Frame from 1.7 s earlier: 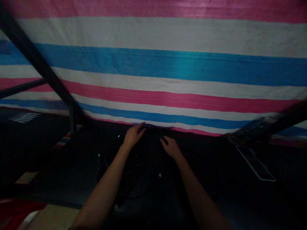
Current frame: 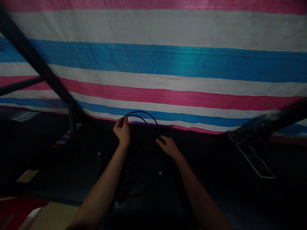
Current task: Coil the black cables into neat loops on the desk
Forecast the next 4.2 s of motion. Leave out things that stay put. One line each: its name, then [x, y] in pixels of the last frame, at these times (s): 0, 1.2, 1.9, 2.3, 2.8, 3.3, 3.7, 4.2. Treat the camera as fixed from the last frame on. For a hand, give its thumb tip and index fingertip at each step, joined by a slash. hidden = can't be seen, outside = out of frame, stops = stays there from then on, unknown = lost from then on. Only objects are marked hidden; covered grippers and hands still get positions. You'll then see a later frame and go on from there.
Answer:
short black cable: [142, 129] [141, 129] [141, 123] [147, 124] [152, 124] [152, 126] [154, 130] [152, 129]
left hand: [125, 118]/[126, 117] [123, 118]/[125, 118] [122, 118]/[122, 125] [124, 120]/[130, 127] [130, 119]/[134, 129] [128, 117]/[135, 127] [142, 123]/[140, 125] [137, 120]/[136, 125]
right hand: [157, 140]/[157, 143] [156, 141]/[157, 143] [152, 145]/[152, 145] [155, 140]/[153, 144] [154, 141]/[154, 141] [157, 139]/[159, 145] stops

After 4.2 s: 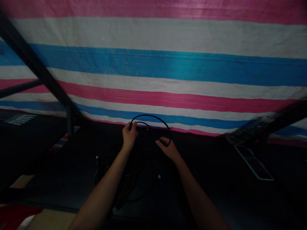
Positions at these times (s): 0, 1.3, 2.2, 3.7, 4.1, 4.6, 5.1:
short black cable: [151, 132] [149, 133] [150, 134] [149, 132] [151, 133] [150, 136] [153, 138]
right hand: [156, 141]/[159, 146] [159, 140]/[162, 145] [160, 141]/[160, 143] [160, 139]/[162, 144] [161, 140]/[161, 145] [161, 141]/[160, 134] [163, 140]/[160, 134]

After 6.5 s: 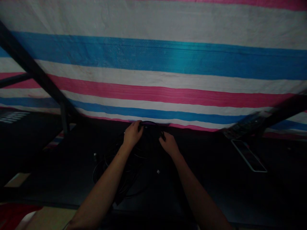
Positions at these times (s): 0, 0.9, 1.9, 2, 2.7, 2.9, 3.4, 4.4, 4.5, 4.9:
short black cable: [150, 136] [148, 138] [146, 144] [147, 144] [147, 142] [146, 143] [144, 145] [150, 141] [151, 142] [150, 146]
left hand: [142, 127]/[142, 122] [147, 133]/[150, 125] [150, 138]/[151, 135] [149, 137]/[150, 133] [147, 132]/[146, 128] [148, 136]/[149, 132] [147, 133]/[147, 132] [146, 131]/[144, 131] [149, 134]/[145, 136] [151, 134]/[151, 134]
right hand: [161, 137]/[159, 138] [157, 140]/[154, 136] [154, 140]/[152, 140] [154, 140]/[152, 139] [155, 139]/[153, 139] [154, 141]/[151, 140] [154, 142]/[151, 139] [156, 136]/[155, 140] [157, 137]/[156, 140] [156, 142]/[154, 144]

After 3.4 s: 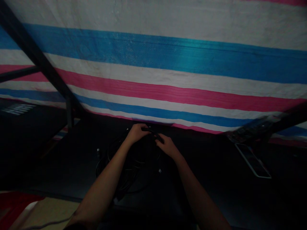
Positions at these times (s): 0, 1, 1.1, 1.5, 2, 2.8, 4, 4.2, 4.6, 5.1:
short black cable: [146, 144] [153, 140] [155, 141] [153, 145] [151, 129] [159, 124] [162, 128] [168, 131] [173, 141] [177, 146]
left hand: [150, 132]/[150, 131] [149, 129]/[147, 129] [152, 133]/[149, 134] [155, 133]/[154, 133] [139, 117]/[139, 117] [149, 121]/[151, 121] [154, 127]/[152, 132] [151, 128]/[151, 130] [148, 134]/[150, 132] [142, 133]/[144, 130]
right hand: [157, 141]/[153, 138] [160, 135]/[158, 139] [161, 136]/[159, 140] [159, 141]/[157, 143] [160, 134]/[159, 136] [159, 134]/[153, 136] [172, 128]/[170, 132] [176, 127]/[175, 130] [179, 132]/[179, 133] [184, 140]/[183, 139]

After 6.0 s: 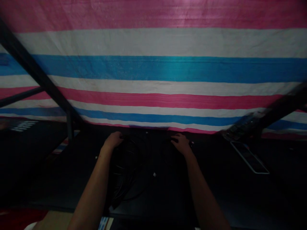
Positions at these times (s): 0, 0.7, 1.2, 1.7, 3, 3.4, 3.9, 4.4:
long black cable: [129, 168] [151, 154] [148, 156] [147, 157] [148, 158] [143, 155] [140, 155] [139, 157]
left hand: [123, 140]/[123, 140] [152, 133]/[150, 135] [155, 138]/[152, 145] [158, 153]/[160, 154] [153, 141]/[148, 142] [143, 131]/[137, 134] [139, 122]/[135, 131] [146, 131]/[138, 138]
right hand: [172, 141]/[171, 138] [158, 144]/[156, 140] [156, 142]/[155, 139] [166, 133]/[164, 132] [152, 142]/[153, 147] [154, 145]/[152, 150] [149, 159]/[145, 173] [152, 164]/[145, 171]

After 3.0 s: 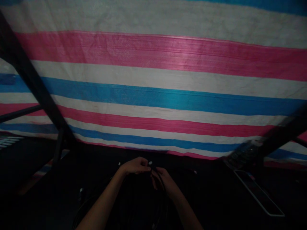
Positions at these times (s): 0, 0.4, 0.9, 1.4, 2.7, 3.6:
long black cable: [145, 193] [140, 190] [137, 190] [136, 192] [142, 195] [136, 199]
left hand: [151, 168]/[145, 170] [141, 156]/[134, 158] [138, 145]/[132, 154] [144, 157]/[134, 164] [150, 169]/[141, 175] [149, 179]/[143, 183]
right hand: [151, 170]/[151, 177] [152, 175]/[151, 181] [147, 196]/[141, 216] [150, 204]/[141, 214] [162, 194]/[150, 203] [149, 174]/[141, 187]

